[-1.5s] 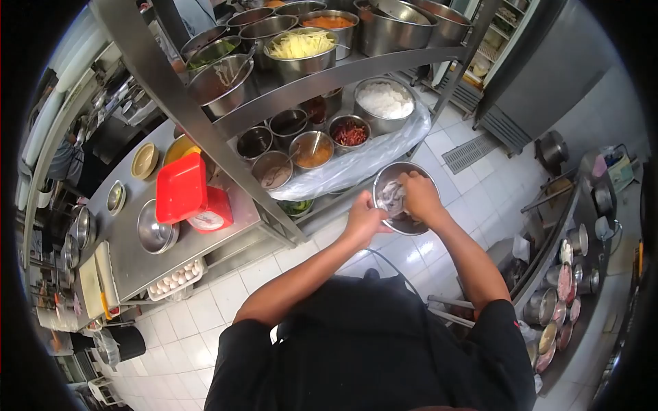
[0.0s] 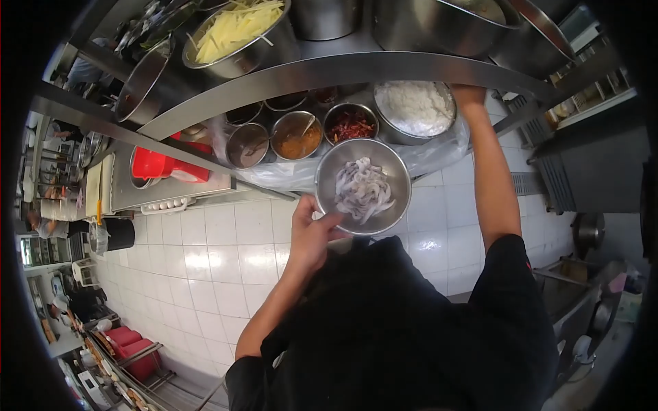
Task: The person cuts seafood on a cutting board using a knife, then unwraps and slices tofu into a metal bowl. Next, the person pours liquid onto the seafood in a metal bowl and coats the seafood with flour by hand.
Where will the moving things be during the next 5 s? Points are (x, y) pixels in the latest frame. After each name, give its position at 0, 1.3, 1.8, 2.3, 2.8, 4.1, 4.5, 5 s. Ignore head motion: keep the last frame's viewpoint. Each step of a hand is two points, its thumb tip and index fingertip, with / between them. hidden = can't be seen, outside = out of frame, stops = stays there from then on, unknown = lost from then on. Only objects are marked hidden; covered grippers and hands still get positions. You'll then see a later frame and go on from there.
small steel mixing bowl: (363, 187) (418, 186) (445, 183) (422, 175) (414, 168) (414, 118) (411, 112) (394, 95)
pale seafood strips: (363, 189) (414, 188) (427, 180) (414, 170) (401, 161) (401, 109) (404, 102) (405, 113)
left hand: (339, 213)/(328, 206) (391, 203)/(381, 194) (420, 197)/(411, 185) (401, 195)/(390, 185) (392, 187)/(379, 176) (387, 114)/(380, 96) (390, 109)/(383, 89) (388, 80)/(384, 73)
right hand: (448, 71)/(451, 67) (470, 189)/(475, 166) (442, 184)/(440, 160) (427, 175)/(423, 147) (424, 164)/(416, 142) (417, 113)/(401, 85) (413, 108)/(401, 88) (414, 108)/(406, 92)

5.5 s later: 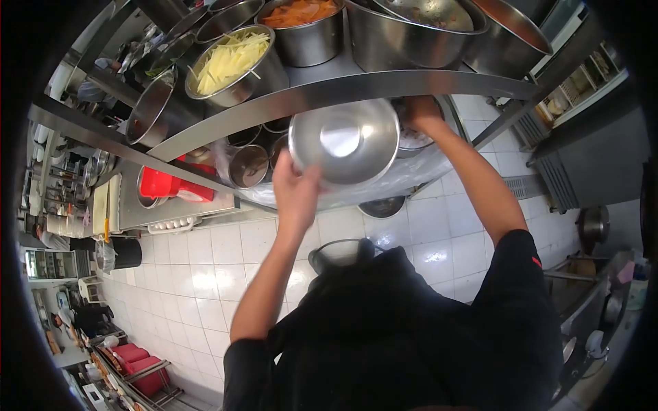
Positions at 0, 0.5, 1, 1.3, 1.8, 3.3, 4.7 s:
small steel mixing bowl: (343, 140) (364, 204) (353, 215) (340, 221) (337, 223) (356, 220) (356, 222)
pale seafood strips: (412, 132) (396, 117) (398, 122) (393, 117) (399, 120) (399, 118) (412, 122)
left hand: (322, 167)/(316, 151) (338, 229)/(334, 217) (326, 243)/(322, 229) (316, 251)/(311, 236) (312, 252)/(308, 240) (327, 244)/(324, 237) (327, 245)/(323, 238)
right hand: (402, 120)/(402, 95) (403, 113)/(404, 92) (393, 111)/(393, 95) (403, 120)/(400, 102) (397, 118)/(400, 93) (395, 120)/(402, 98) (405, 106)/(409, 96)

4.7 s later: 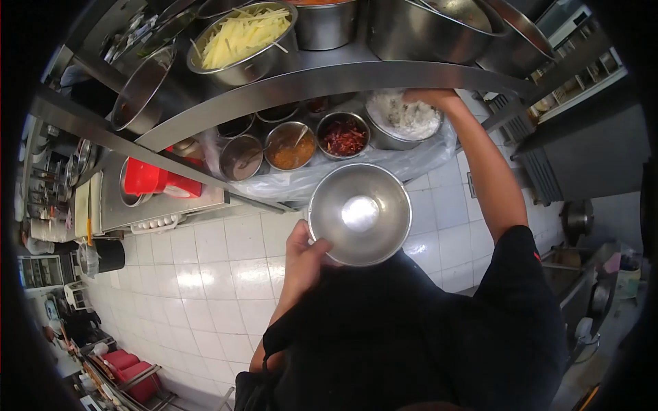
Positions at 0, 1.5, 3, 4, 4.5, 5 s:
small steel mixing bowl: (360, 215) (382, 219) (383, 216) (386, 218) stops
pale seafood strips: (411, 114) (401, 115) (397, 116) (397, 112) stops
left hand: (330, 239)/(326, 232) (350, 234)/(349, 225) (352, 231)/(352, 222) (354, 233)/(354, 222) (356, 236)/(356, 226) (354, 237)/(355, 228)
right hand: (405, 98)/(409, 88) (387, 117)/(400, 97) (392, 115)/(390, 91) (394, 119)/(398, 92) (395, 119)/(401, 92) (399, 111)/(405, 79)

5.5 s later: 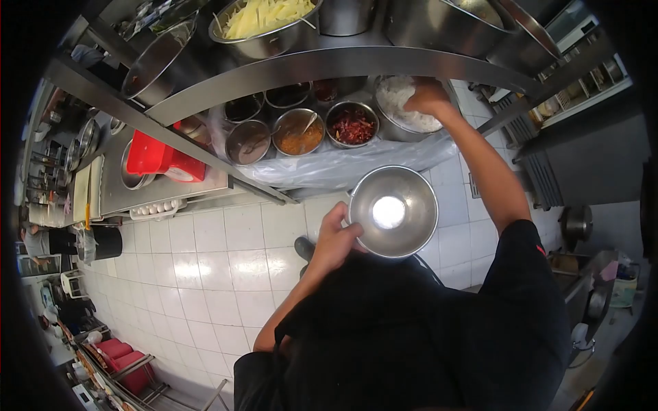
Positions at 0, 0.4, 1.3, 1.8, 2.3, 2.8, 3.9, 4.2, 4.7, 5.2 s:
small steel mixing bowl: (393, 212) (390, 209) (391, 201) (390, 197) (395, 195) (390, 179) (389, 173) (393, 179) (406, 175) (402, 181)
pale seafood strips: (407, 104) (401, 101) (402, 101) (411, 106) (409, 106) (412, 107) (387, 178) (390, 184) (403, 180) (401, 183)
left hand: (361, 227)/(361, 217) (360, 226)/(360, 213) (359, 216)/(358, 207) (360, 213)/(358, 204) (367, 211)/(365, 202) (369, 199)/(359, 195) (372, 198)/(362, 194) (374, 202)/(364, 197) (386, 196)/(376, 193) (380, 203)/(371, 197)
right hand: (409, 103)/(410, 75) (406, 96)/(404, 76) (413, 104)/(412, 79) (409, 102)/(415, 75) (408, 104)/(413, 83) (416, 97)/(417, 83) (415, 107)/(410, 93) (408, 108)/(403, 94) (437, 142)/(428, 119) (397, 104)/(390, 92)

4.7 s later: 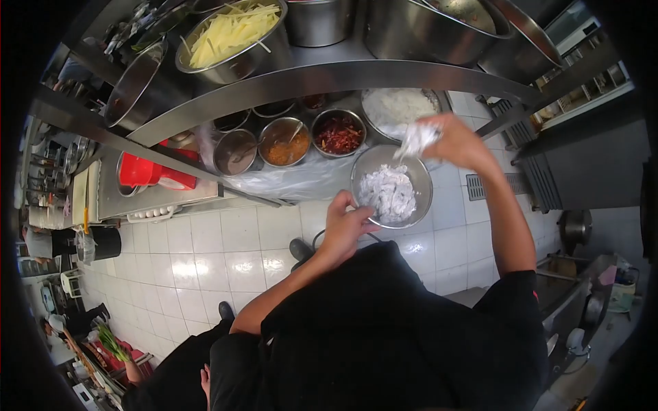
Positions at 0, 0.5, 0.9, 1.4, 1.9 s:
left hand: (371, 208)/(361, 205) (365, 215)/(356, 209) (362, 213)/(353, 206) (364, 211)/(349, 206) (359, 211)/(346, 207)
right hand: (425, 153)/(416, 128) (388, 109)/(381, 96) (416, 100)/(410, 89) (415, 169)/(406, 151) (431, 171)/(423, 162)

